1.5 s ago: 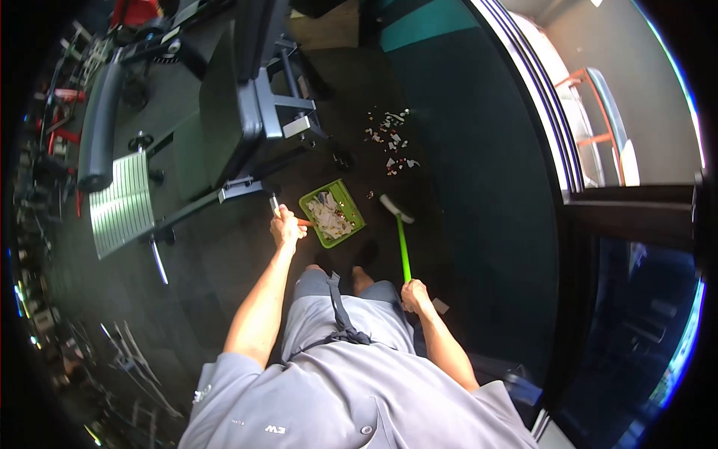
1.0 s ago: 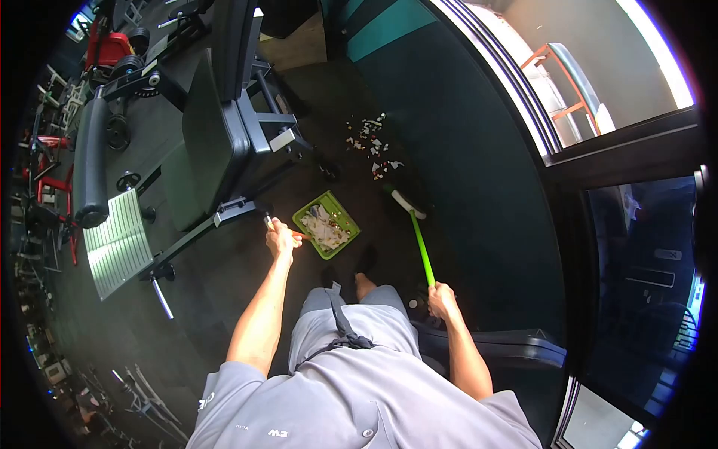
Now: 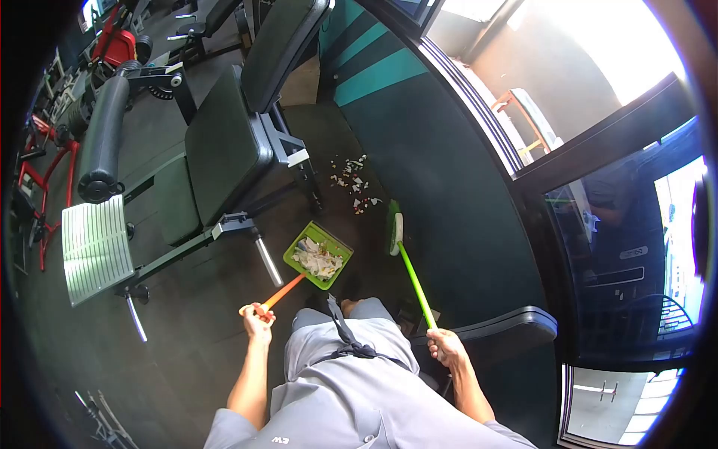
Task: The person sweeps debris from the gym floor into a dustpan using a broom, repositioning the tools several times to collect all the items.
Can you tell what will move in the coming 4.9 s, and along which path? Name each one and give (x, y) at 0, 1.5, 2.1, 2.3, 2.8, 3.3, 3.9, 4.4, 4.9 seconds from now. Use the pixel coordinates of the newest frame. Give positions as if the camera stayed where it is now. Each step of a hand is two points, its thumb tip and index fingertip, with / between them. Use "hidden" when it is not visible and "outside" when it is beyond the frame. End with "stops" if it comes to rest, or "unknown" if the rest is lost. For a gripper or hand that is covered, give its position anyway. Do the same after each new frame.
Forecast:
green broom: (408, 267) (414, 200) (413, 212) (398, 222) (404, 258) (410, 268) (392, 271) (394, 262) (412, 253)
green dustpan with orange handle: (317, 256) (360, 213) (353, 219) (345, 224) (326, 238) (329, 241) stops
left hand: (252, 304)/(257, 305) (318, 218)/(325, 226) (315, 219)/(322, 228) (309, 222)/(317, 231) (298, 223)/(307, 236) (302, 220)/(310, 234) stops
right hand: (429, 332)/(431, 336) (438, 235)/(443, 241) (433, 247)/(436, 255) (417, 260)/(418, 268) (408, 290)/(407, 297) (419, 309)/(418, 318) (422, 317)/(422, 325) (406, 297)/(407, 304) (426, 290)/(426, 298)

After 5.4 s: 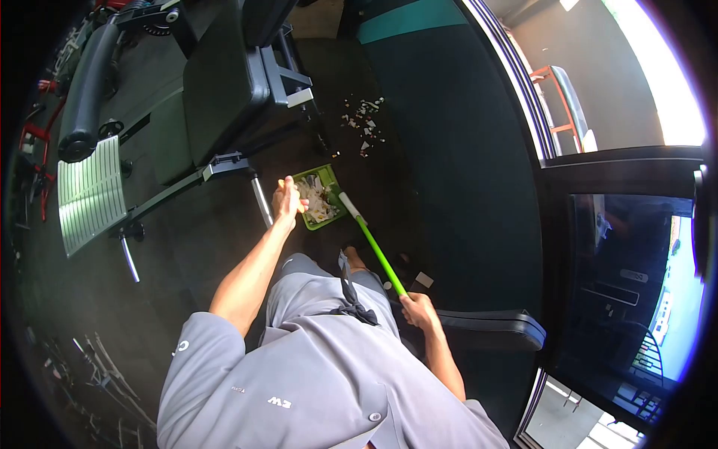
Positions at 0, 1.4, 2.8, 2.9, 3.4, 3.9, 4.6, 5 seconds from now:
green broom: (371, 240) (364, 192) (404, 125) (408, 143) (410, 120) (418, 155) (412, 193) (389, 225)
green dustpan with orange handle: (319, 198) (294, 181) (333, 145) (333, 144) (339, 148) (347, 152) (315, 183) (305, 194)
left hand: (288, 176)/(295, 188) (264, 165)/(274, 177) (264, 167)/(274, 176) (264, 166)/(274, 175) (265, 167)/(277, 177) (284, 163)/(293, 175) (265, 178)/(275, 192) (269, 172)/(279, 189)
right hand: (402, 296)/(402, 306) (395, 251)/(393, 253) (424, 160)/(422, 166) (434, 189)/(430, 192) (433, 159)/(429, 162) (445, 208)/(441, 207) (431, 250)/(426, 251) (395, 264)/(392, 267)

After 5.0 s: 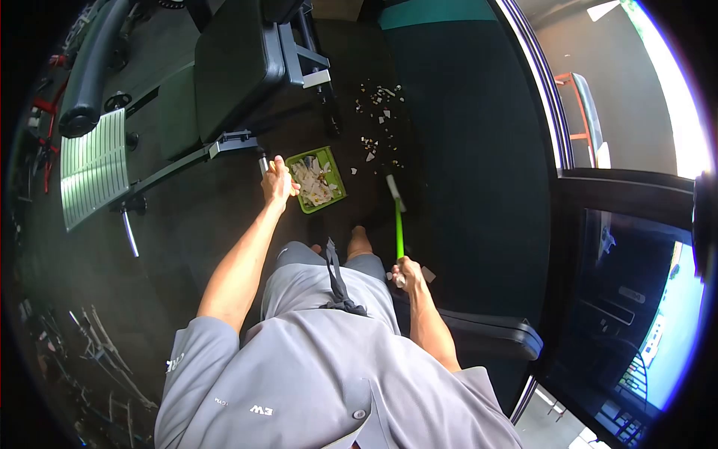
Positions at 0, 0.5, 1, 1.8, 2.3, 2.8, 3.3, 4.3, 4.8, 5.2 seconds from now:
green broom: (398, 218) (406, 218) (367, 218) (385, 221) (366, 203) (389, 205) (399, 183) (364, 219) (380, 197) (389, 213)
right hand: (401, 258)/(397, 261) (409, 272)/(404, 274) (387, 269)/(381, 272) (397, 276)/(390, 282) (389, 271)/(382, 276) (392, 247)/(387, 254) (398, 230)/(394, 235) (376, 268)/(371, 272) (379, 240)/(378, 248) (407, 268)/(401, 268)

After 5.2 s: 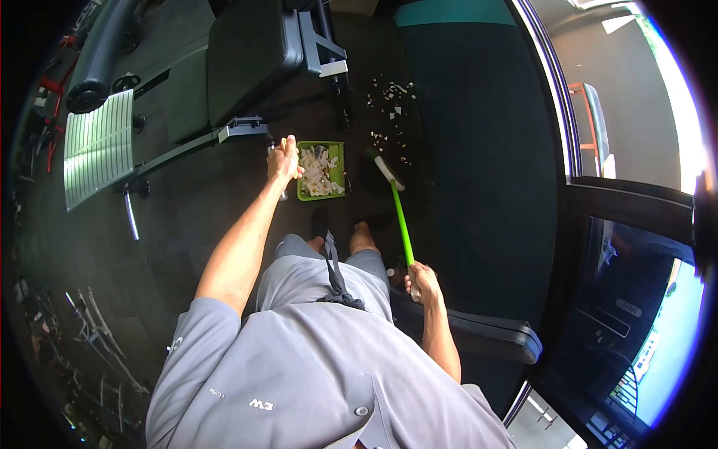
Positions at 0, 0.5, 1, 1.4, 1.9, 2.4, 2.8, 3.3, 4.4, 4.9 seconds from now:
green broom: (399, 208) (357, 207) (420, 176) (435, 95) (440, 101) (433, 86) (448, 139) (422, 189) (427, 170) (427, 189)
green dustpan with orange handle: (320, 169) (321, 173) (329, 163) (360, 138) (372, 120) (376, 121) (378, 128) (349, 157) (348, 165) (346, 163)
left hand: (292, 135)/(297, 154) (290, 136)/(295, 155) (255, 173)/(268, 184) (290, 151)/(302, 163) (303, 144)/(313, 156) (309, 143)/(319, 156) (309, 137)/(318, 150) (291, 143)/(300, 157) (313, 142)/(319, 159) (316, 141)/(321, 158)
right hand: (414, 264)/(407, 264) (376, 255)/(369, 261) (428, 249)/(423, 255) (449, 136)/(448, 145) (462, 146)/(460, 152) (450, 116)/(450, 124) (472, 189)/(465, 192) (431, 237)/(424, 240) (433, 216)/(428, 220) (434, 242)/(427, 247)

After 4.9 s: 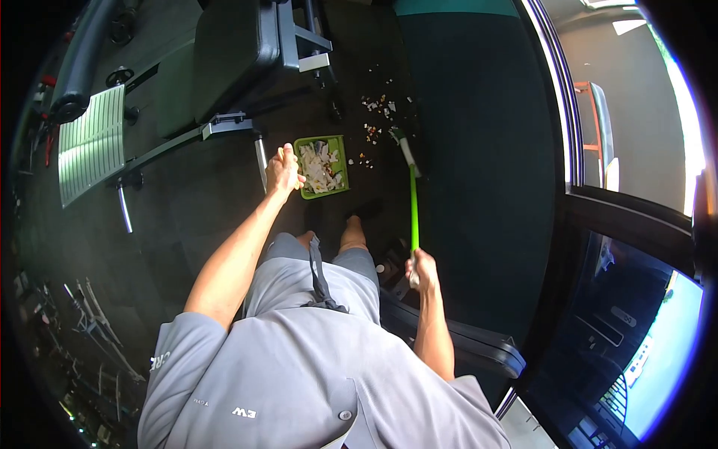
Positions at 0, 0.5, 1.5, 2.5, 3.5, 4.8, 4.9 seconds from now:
green broom: (413, 191) (397, 200) (377, 223) (401, 209) (376, 214) (406, 196) (407, 187)
green dustpan with orange handle: (321, 166) (332, 169) (318, 177) (306, 176) (321, 176) (343, 174) (343, 174)
right hand: (418, 248)/(410, 253) (395, 257)/(392, 264) (388, 289)/(390, 290) (404, 272)/(404, 276) (370, 259)/(371, 269) (403, 247)/(401, 252) (400, 236)/(399, 240)

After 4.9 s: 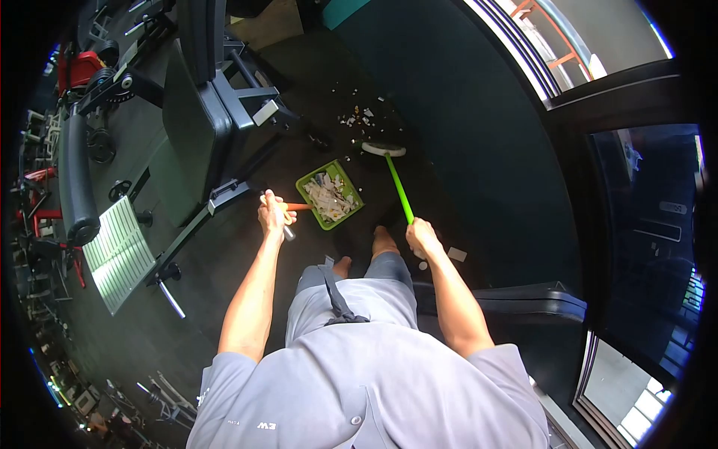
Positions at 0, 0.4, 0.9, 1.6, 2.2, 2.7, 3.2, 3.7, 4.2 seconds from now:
green broom: (397, 180) (371, 213) (392, 223) (379, 193) (371, 183) (358, 215) (374, 235) (387, 195) (379, 206)
green dustpan with orange handle: (329, 195) (312, 201) (299, 212) (289, 206) (286, 205) (285, 205) (290, 211) stops
left hand: (269, 189)/(279, 199) (266, 188)/(279, 199) (268, 190)/(281, 203) (249, 189)/(264, 200) (247, 186)/(262, 198) (246, 186)/(261, 198) (254, 192)/(269, 206) (246, 201)/(261, 214) (238, 200)/(251, 211)
right hand: (410, 228)/(412, 232) (401, 262)/(403, 259) (408, 263)/(410, 268) (399, 229)/(398, 235) (389, 229)/(392, 236) (401, 269)/(400, 272) (401, 277)/(402, 282) (409, 238)/(407, 245) (420, 262)/(417, 264)

